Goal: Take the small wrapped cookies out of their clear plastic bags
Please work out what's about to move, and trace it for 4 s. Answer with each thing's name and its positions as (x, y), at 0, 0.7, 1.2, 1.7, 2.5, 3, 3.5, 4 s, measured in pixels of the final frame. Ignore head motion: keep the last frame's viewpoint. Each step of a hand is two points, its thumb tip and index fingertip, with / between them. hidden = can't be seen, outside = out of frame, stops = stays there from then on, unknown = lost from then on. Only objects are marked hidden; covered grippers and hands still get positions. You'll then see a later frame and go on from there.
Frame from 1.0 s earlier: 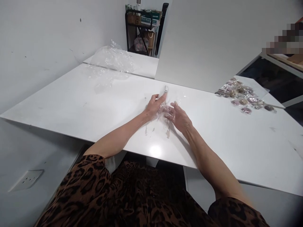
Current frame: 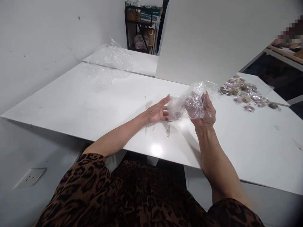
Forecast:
clear plastic bag: (189, 102) (167, 93) (166, 103) (177, 103) (175, 105) (181, 103) (170, 105) (164, 113)
small wrapped brown cookies: hidden hidden hidden hidden (165, 109) (164, 109) (157, 105) (164, 119)
left hand: (172, 94)/(174, 100) (161, 94)/(152, 90) (157, 88)/(149, 90) (165, 94)/(146, 87) (152, 86)/(152, 92) (160, 94)/(159, 85) (163, 96)/(160, 97) (178, 75)/(167, 87)
right hand: (204, 92)/(203, 92) (193, 97)/(196, 98) (180, 105)/(183, 103) (197, 97)/(200, 97) (202, 100)/(206, 101) (213, 100)/(214, 101) (213, 93)/(219, 92) (180, 96)/(177, 105)

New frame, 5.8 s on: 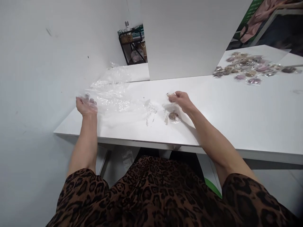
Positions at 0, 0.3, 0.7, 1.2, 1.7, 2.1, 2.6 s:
clear plastic bag: (116, 104) (119, 108) (122, 112) (117, 112) (121, 112) (122, 110) (132, 113)
small wrapped brown cookies: (174, 116) (172, 116) (167, 116) (185, 113) hidden hidden hidden
right hand: (166, 97)/(175, 100) (170, 114)/(178, 117) (166, 119)/(167, 109) (183, 115)/(186, 116) unknown

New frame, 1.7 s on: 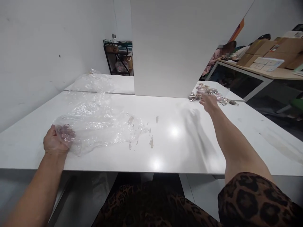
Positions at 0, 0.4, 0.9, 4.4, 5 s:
clear plastic bag: (97, 129) (99, 126) (112, 132) hidden hidden
left hand: (60, 123)/(60, 128) (57, 122)/(61, 128) (94, 125)/(94, 131) (121, 116)/(122, 113) (114, 105)/(111, 100)

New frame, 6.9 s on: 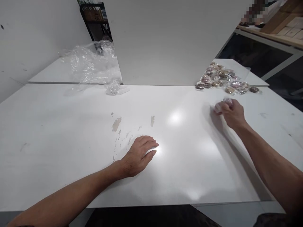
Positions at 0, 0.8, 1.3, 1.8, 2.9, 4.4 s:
clear plastic bag: (115, 88) (115, 88) hidden hidden (142, 125) (135, 135)
left hand: (153, 151)/(159, 147) (153, 149)/(158, 147) (121, 100)/(120, 92) unknown
right hand: (219, 105)/(220, 105) (178, 119)/(179, 116) (140, 128)/(143, 123) (143, 125)/(146, 120) (145, 123)/(149, 112) (136, 135)/(139, 119)

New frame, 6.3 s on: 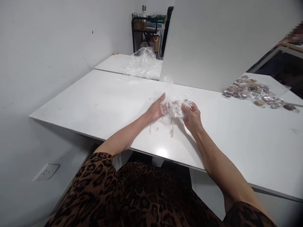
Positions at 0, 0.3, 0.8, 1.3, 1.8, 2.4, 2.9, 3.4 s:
clear plastic bag: (173, 107) (174, 108) (164, 115) (171, 120) (173, 125) (169, 126) (166, 123) (162, 120)
small wrapped pink cookie: hidden hidden hidden (183, 107) (179, 109) (173, 111) stops
left hand: (164, 94)/(169, 99) (165, 100)/(167, 100) (162, 97)/(163, 99) (163, 94)/(165, 98) (172, 101)/(175, 106) (167, 89)/(179, 90) (159, 85)/(169, 85) (155, 86)/(166, 86)
right hand: (181, 105)/(184, 102) (183, 107)/(186, 104) (180, 137)/(174, 129) (179, 114)/(183, 109) (184, 113)/(187, 108) (177, 114)/(183, 104) (178, 123)/(179, 112) (172, 127)/(170, 123)

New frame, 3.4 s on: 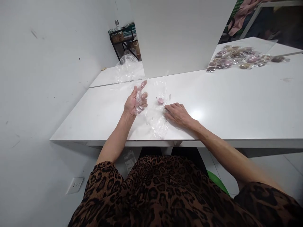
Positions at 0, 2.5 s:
clear plastic bag: (152, 110) (144, 93)
left hand: (136, 84)/(145, 81) (125, 62)/(150, 59)

